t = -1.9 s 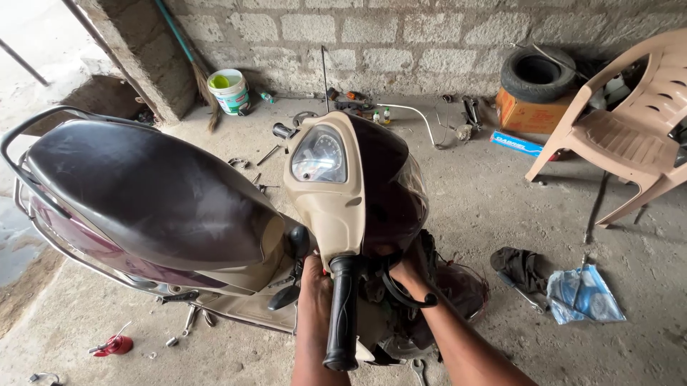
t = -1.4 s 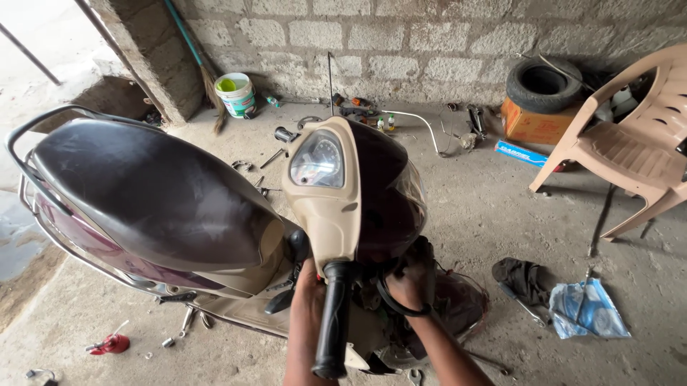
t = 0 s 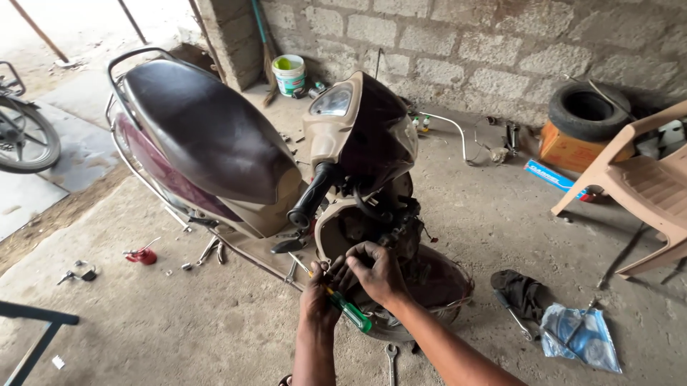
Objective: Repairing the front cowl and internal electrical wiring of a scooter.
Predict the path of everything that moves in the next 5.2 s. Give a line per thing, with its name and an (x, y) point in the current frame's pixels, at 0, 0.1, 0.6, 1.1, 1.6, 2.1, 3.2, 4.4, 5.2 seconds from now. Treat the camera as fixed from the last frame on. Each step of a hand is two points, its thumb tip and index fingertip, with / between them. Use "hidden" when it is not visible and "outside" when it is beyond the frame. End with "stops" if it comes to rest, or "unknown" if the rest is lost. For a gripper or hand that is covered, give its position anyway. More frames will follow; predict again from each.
screwdriver with green handle and yellow shaft: (331, 293) (328, 294) (331, 295) (323, 274) (340, 274) (339, 274) (331, 249) (351, 225) (357, 223)
left hand: (312, 261)/(326, 266) (309, 262)/(324, 267) (317, 263)/(336, 262) (319, 244)/(329, 247) (351, 248)/(356, 250) (359, 255)/(361, 261) (327, 219)/(337, 216) (360, 196)/(360, 200) (363, 195)/(364, 208)
right hand: (350, 258)/(347, 258) (343, 268)/(343, 268) (335, 281)/(336, 277) (385, 256)/(388, 261) (378, 250)/(380, 246) (365, 254)/(366, 253) (379, 203)/(380, 205) (366, 205)/(368, 200) (359, 199)/(374, 187)

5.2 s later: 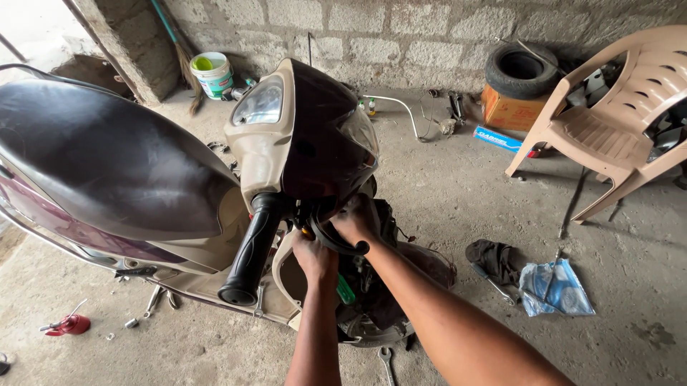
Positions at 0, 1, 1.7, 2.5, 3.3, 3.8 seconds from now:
right hand: (319, 220)/(332, 202) (321, 206)/(332, 202) (320, 203)/(332, 197) (312, 210)/(328, 201) stops

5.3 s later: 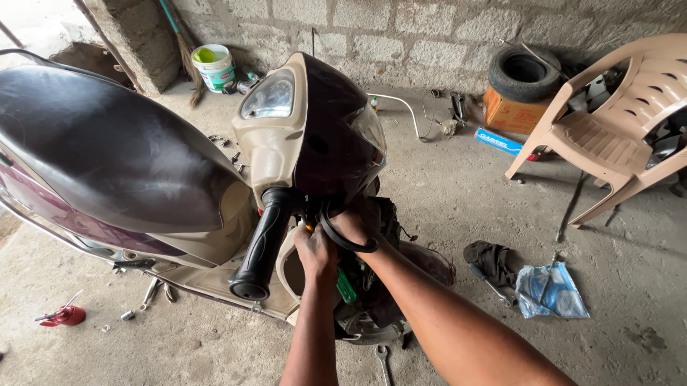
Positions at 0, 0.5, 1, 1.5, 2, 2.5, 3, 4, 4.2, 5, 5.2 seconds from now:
screwdriver with green handle and yellow shaft: (323, 251) (324, 252) (324, 253) (337, 273) (423, 305) (415, 311) (401, 300) (374, 232) (375, 223) stops
left hand: (323, 223)/(330, 222) (324, 222)/(331, 221) (322, 225)/(331, 225) (330, 240)/(339, 235) (347, 315)/(341, 284) (369, 330)/(371, 300) (320, 283)/(327, 276) (314, 221)/(293, 209) (321, 214)/(291, 214) (316, 204)/(299, 211) (312, 208)/(297, 215)
right hand: (328, 208)/(340, 206) (329, 208)/(339, 207) (337, 213)/(345, 217) (362, 293)/(360, 312) (448, 322)/(435, 339) (397, 337)/(389, 327) (380, 301)/(372, 307) (359, 215)/(355, 212) (357, 226)/(353, 203) stops

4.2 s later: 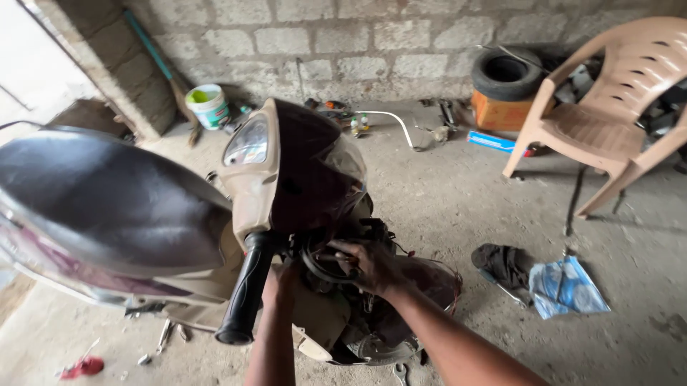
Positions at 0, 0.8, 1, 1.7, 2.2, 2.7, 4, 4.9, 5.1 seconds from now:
left hand: (305, 253)/(276, 255) (298, 243)/(284, 250) (295, 248)/(282, 255) (298, 244)/(283, 253) (300, 237)/(287, 246) (301, 237)/(296, 247) (302, 250)/(295, 255) (301, 242)/(284, 249) (303, 244)/(286, 248)
right hand: (340, 267)/(335, 240) (341, 266)/(340, 242) (341, 267)/(341, 242) (340, 267)/(339, 244) (342, 266)/(341, 242) (338, 265)/(337, 242) (360, 249)/(339, 235) (353, 273)/(343, 245) (354, 274)/(345, 244)

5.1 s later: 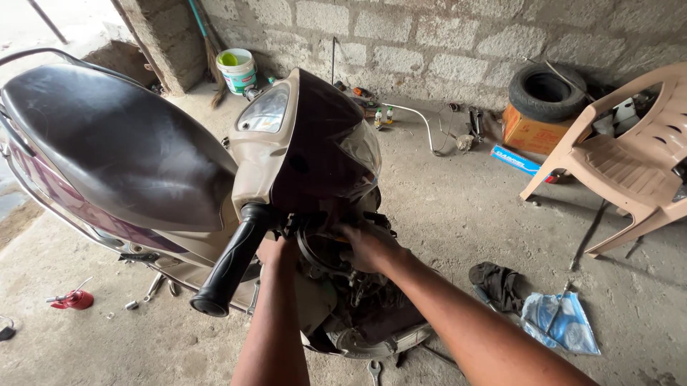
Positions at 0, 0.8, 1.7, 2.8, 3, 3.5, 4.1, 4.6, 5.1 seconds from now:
left hand: (294, 216)/(277, 218) (303, 212)/(283, 216) (314, 215)/(303, 212) (310, 231)/(302, 223) (312, 234)/(303, 224) (313, 219)/(303, 211) (305, 229)/(301, 220) (310, 219)/(302, 212) (310, 214)/(273, 221)
right hand: (341, 255)/(337, 224) (346, 252)/(338, 222) (342, 265)/(341, 224) (329, 258)/(331, 224) (329, 257)/(329, 221) (325, 262)/(336, 225) (326, 253)/(329, 218) stops

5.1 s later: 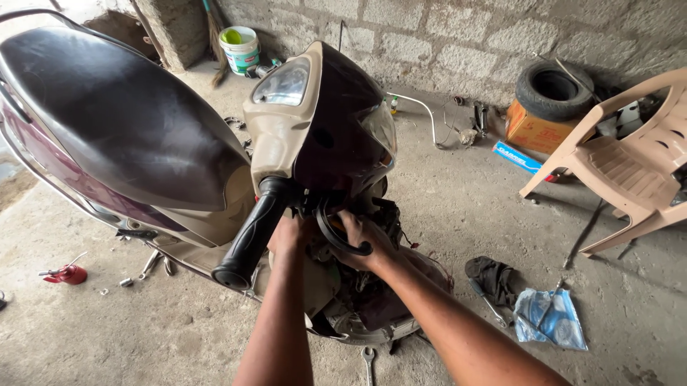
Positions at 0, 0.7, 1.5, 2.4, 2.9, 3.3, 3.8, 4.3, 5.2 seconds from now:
screwdriver with green handle and yellow shaft: (348, 229) (345, 231) (347, 232) (351, 234) (351, 232) (358, 243) (387, 290) (380, 261) (397, 241)
left hand: (316, 204)/(277, 210) (317, 212)/(297, 203) (327, 223)/(308, 204) (325, 218)/(311, 207) (323, 211)/(313, 206) (323, 206)/(311, 199) (314, 228)/(298, 217) (316, 259)/(295, 243) (340, 211)/(309, 198)
right hand: (332, 242)/(340, 210) (333, 244)/(341, 214) (333, 243)/(339, 209) (335, 251)/(345, 222) (336, 246)/(347, 216) (339, 256)/(343, 224) (386, 316)/(380, 280) (382, 278)/(391, 273) (401, 254)/(410, 264)

